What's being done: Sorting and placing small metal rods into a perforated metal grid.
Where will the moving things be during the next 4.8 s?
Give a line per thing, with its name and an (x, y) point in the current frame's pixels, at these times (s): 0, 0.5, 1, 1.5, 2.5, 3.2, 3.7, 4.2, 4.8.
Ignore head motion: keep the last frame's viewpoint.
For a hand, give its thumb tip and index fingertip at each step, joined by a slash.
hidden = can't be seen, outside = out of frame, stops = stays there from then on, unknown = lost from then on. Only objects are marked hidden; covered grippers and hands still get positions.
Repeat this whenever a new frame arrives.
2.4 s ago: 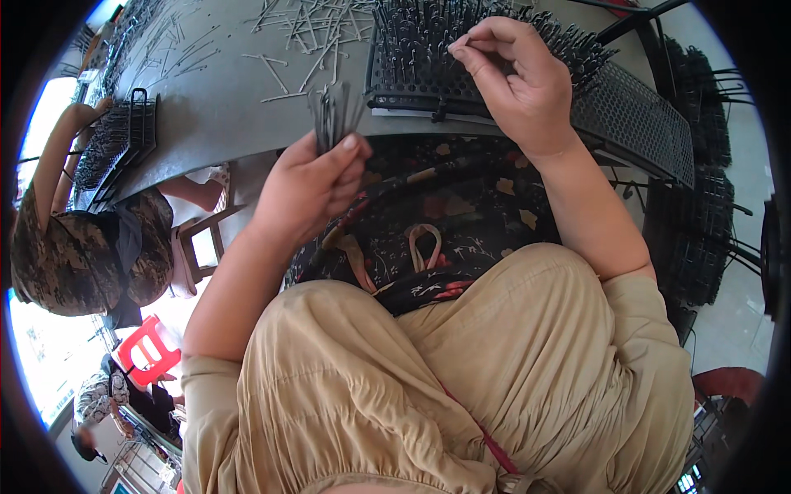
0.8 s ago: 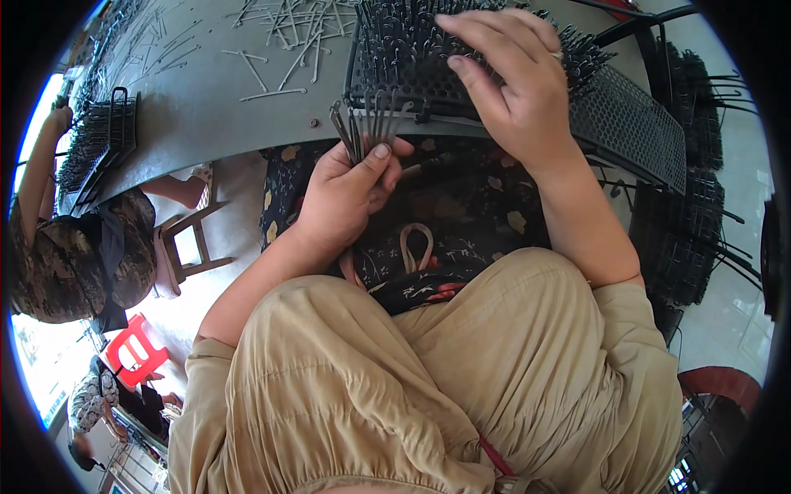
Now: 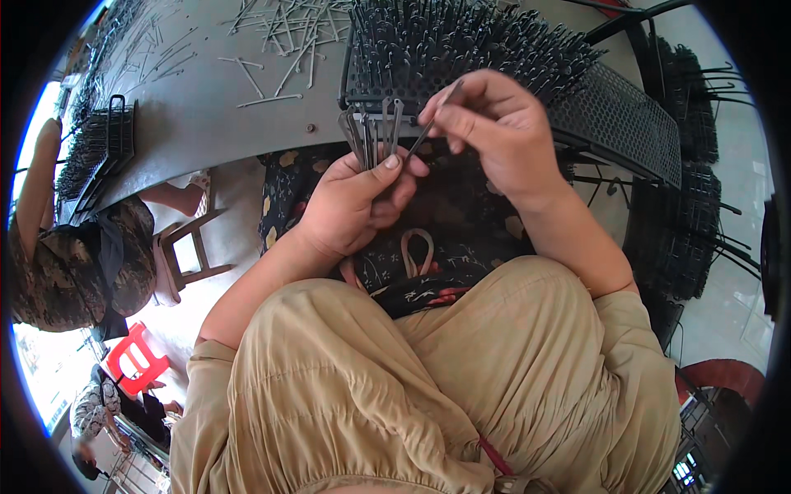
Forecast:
bundle of thin metal rods: (373, 138) (380, 144) (371, 137) (363, 137) (382, 137) (385, 139) (372, 138) (407, 133) (408, 132)
thin hooked metal rod: (435, 120) (425, 125) (460, 66) (443, 66) hidden hidden hidden hidden hidden
thin hooked metal rod: hidden hidden (406, 114) (397, 113) (463, 65) hidden hidden hidden hidden
thin hooked metal rod: hidden hidden hidden hidden (421, 131) (472, 76) hidden hidden hidden
thin hooked metal rod: hidden hidden hidden hidden hidden (412, 125) (417, 124) (449, 135) (479, 70)
left hand: (395, 156)/(417, 165) (400, 163)/(416, 164) (391, 154)/(406, 158) (388, 154)/(400, 158) (403, 157)/(418, 163) (402, 156)/(415, 161) (399, 156)/(416, 161) (428, 158)/(454, 167) (427, 155)/(439, 163)
right hand: (439, 118)/(438, 102) (447, 101)/(453, 74) (478, 52)/(499, 36) (461, 53)/(470, 33) (483, 45)/(502, 26) (483, 64)/(499, 35) (457, 99)/(452, 90) (463, 119)/(460, 92) (500, 57)/(514, 39)

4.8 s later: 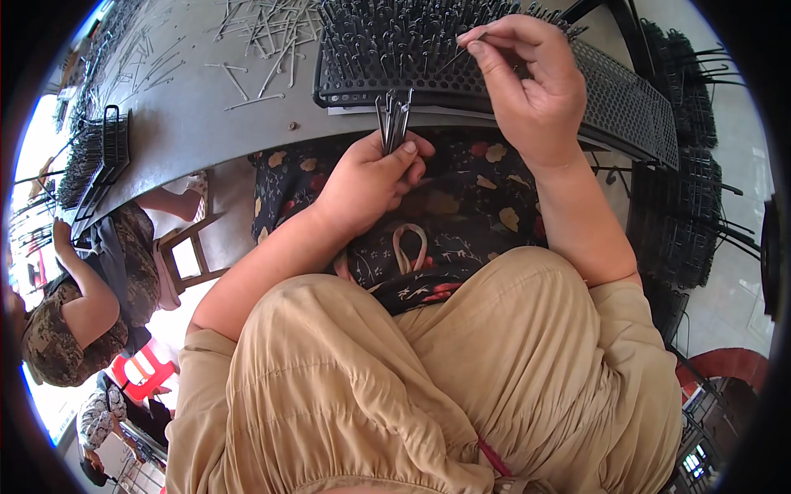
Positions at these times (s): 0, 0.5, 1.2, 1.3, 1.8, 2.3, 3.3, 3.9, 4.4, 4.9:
bundle of thin metal rods: (393, 125) (396, 126) (394, 124) (393, 124) (390, 125) (387, 125) (394, 126) (394, 120) (422, 118) (430, 114)
thin hooked metal rod: (455, 57) (446, 63) (443, 62) (440, 61) hidden hidden hidden hidden hidden hidden
thin hooked metal rod: hidden hidden hidden hidden hidden (475, 71) (457, 71) hidden hidden hidden
thin hooked metal rod: hidden hidden hidden hidden hidden hidden hidden (415, 111) (496, 76) hidden
right hand: (475, 42)/(487, 23) (458, 53)/(459, 42) (458, 46)/(453, 31) (456, 43)/(448, 25) (450, 49)/(442, 30) (520, 47)/(517, 30) (479, 54)/(464, 45) (474, 59)/(467, 39) (512, 60)/(537, 36) (480, 72)/(483, 63)

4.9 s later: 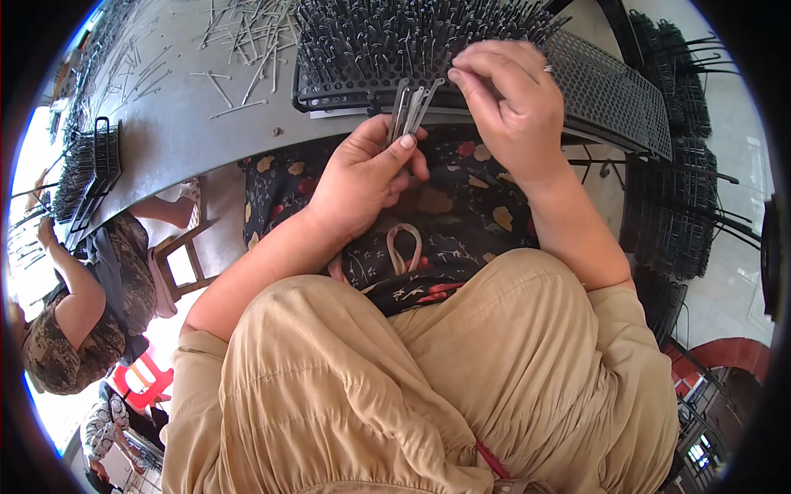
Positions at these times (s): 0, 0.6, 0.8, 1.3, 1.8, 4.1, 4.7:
bundle of thin metal rods: (409, 112) (412, 116) (405, 114) (412, 107) (430, 134) (437, 116) (453, 132)
left hand: (410, 140)/(421, 137) (404, 144)/(420, 141) (403, 140)/(418, 141) (413, 131)/(426, 131) (435, 148)/(446, 142) (435, 140)/(450, 141) (442, 156)/(458, 158)
right hand: (457, 67)/(459, 57) (442, 70)/(445, 60) (432, 66)/(413, 28) (450, 92)/(449, 73) (516, 40)/(549, 17) (458, 113)/(461, 103) (514, 74)/(518, 66)

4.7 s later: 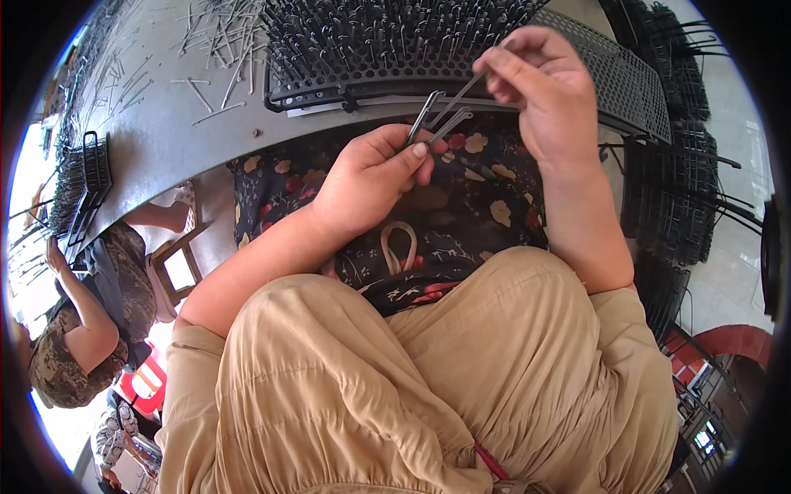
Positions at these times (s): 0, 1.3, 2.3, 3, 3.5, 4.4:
bundle of thin metal rods: (433, 122) (410, 113) (412, 114) (411, 107) (413, 109) (417, 113)
thin hooked metal rod: (462, 93) (469, 54) hidden hidden hidden hidden
thin hooked metal rod: hidden (427, 114) (430, 115) (434, 117) (527, 51) (477, 53)
left hand: (422, 148)/(440, 150) (410, 136)/(426, 141) (413, 136)/(424, 136) (418, 128)/(432, 128) unknown
right hand: (493, 56)/(498, 48) (485, 37)/(500, 22) (474, 31)/(485, 20) (441, 103)/(439, 91) (570, 37)/(579, 24) (492, 39)/(489, 24)

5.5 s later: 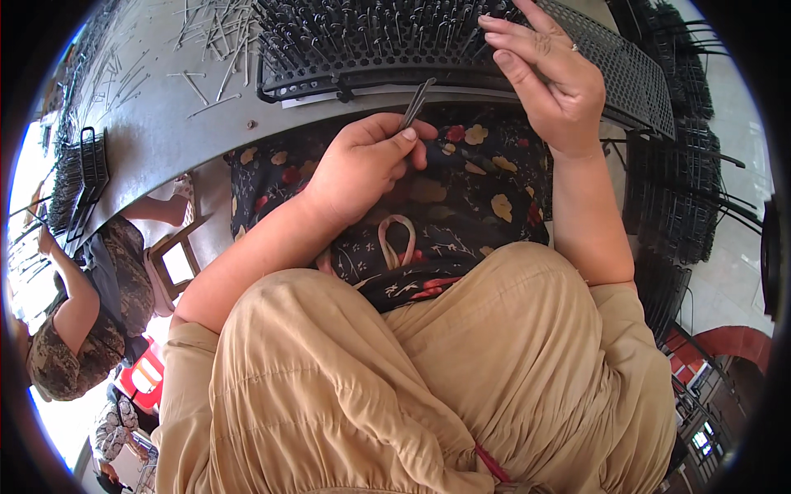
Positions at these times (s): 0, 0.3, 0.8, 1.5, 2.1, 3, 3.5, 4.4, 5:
bundle of thin metal rods: (417, 105) (430, 107) (425, 122) (423, 122) (187, 102) outside (217, 65) (209, 72) hidden
thin hooked metal rod: hidden hidden (540, 41) (500, 38) hidden hidden hidden hidden hidden
left hand: (412, 133)/(432, 135) (417, 133)/(445, 140) (422, 148)/(442, 150) (422, 149)/(437, 150) (204, 107)/(201, 102) outside (220, 70)/(206, 75) (219, 72)/(203, 73) outside
right hand: (518, 56)/(529, 45) (452, 102)/(442, 82) (573, 40)/(595, 29) (523, 36)/(523, 24) (593, 37)/(607, 24) (575, 41)/(582, 31) (568, 30)/(579, 26) (572, 36)/(581, 29) (572, 45)/(581, 32)

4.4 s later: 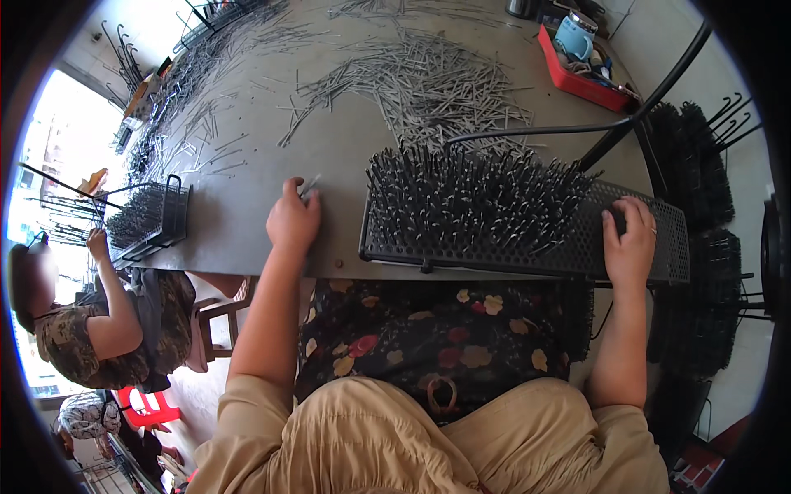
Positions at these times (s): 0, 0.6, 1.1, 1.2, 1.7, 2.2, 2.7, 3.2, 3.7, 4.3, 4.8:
left hand: (317, 192)/(301, 185) (465, 111)/(430, 66) (446, 106)/(449, 75) (443, 97)/(448, 64) (441, 133)/(441, 80) (356, 114)/(339, 71) (335, 132)/(321, 99) (383, 103)/(368, 81) (453, 156)/(465, 83) (444, 132)/(446, 101) (437, 139)/(443, 96)

